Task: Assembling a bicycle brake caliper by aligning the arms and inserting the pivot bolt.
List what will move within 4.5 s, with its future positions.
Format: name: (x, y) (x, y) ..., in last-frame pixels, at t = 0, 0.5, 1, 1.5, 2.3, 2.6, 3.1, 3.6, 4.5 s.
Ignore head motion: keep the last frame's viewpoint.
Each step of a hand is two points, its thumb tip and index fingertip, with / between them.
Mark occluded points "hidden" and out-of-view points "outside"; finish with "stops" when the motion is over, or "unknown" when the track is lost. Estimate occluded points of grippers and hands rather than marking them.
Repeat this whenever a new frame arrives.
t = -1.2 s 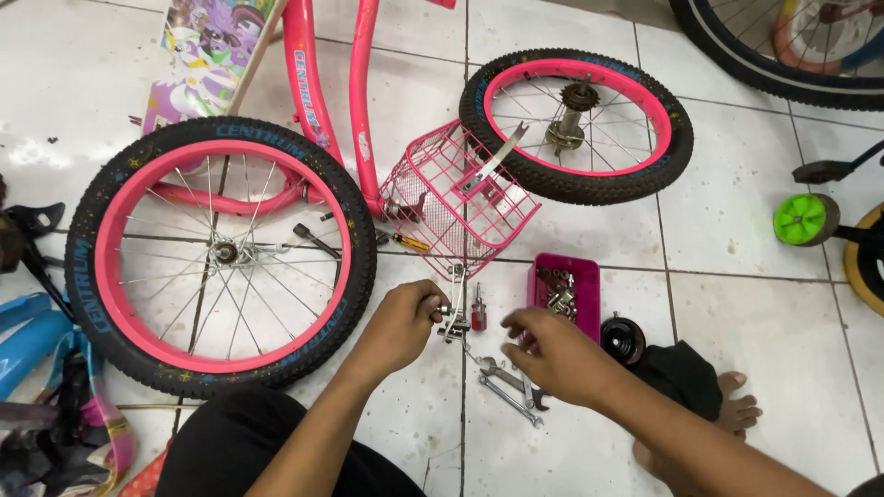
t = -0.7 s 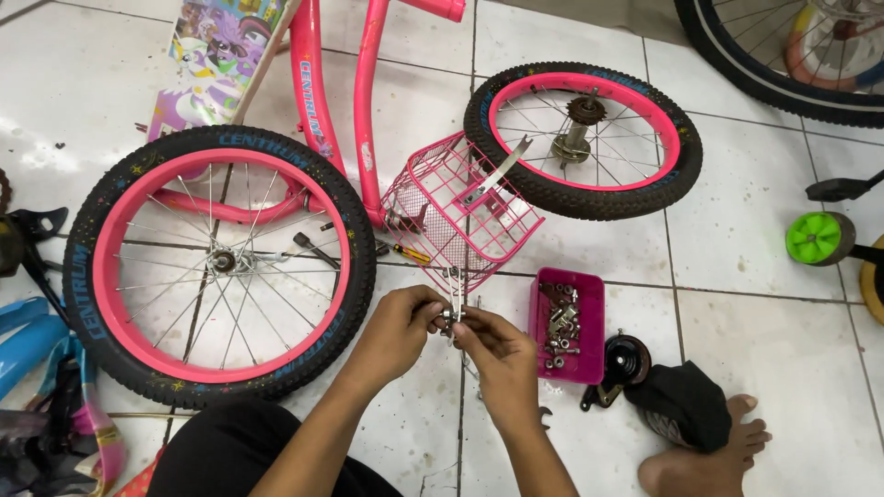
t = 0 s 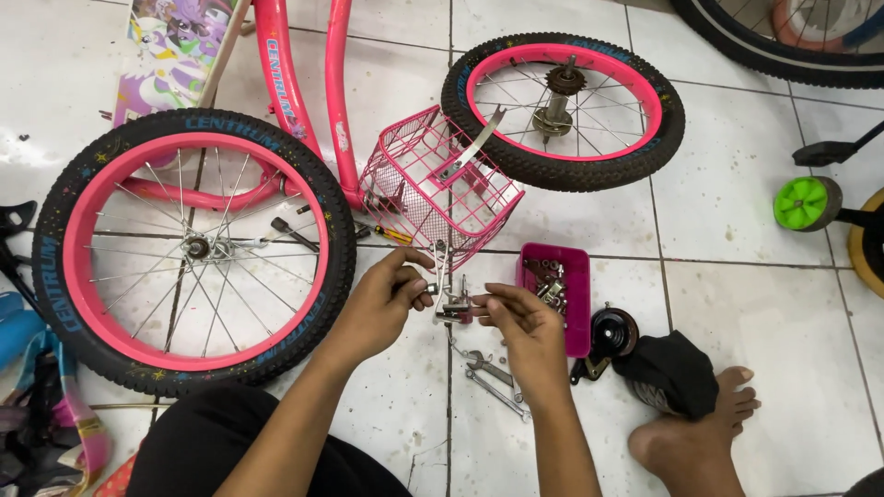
silver brake caliper: (446, 290) (426, 276) (428, 277) (430, 278) (431, 313) (447, 363) outside outside (458, 349)
slim silver wrench: (510, 357) (510, 357) (510, 357) (510, 357) (534, 400) outside outside outside (512, 425)
left hand: (420, 283)/(433, 268) (422, 289)/(424, 267) (436, 292)/(420, 269) (437, 302)/(419, 288) (441, 349)/(444, 319) (463, 407)/(470, 367) outside/(501, 481) outside/(500, 448) (461, 351)/(472, 355)
right hand: (486, 303)/(485, 287) (452, 343)/(453, 326) (457, 347)/(456, 332) (466, 356)/(462, 332) (532, 348)/(521, 329) (530, 383)/(512, 370) outside outside (467, 364)/(467, 355)

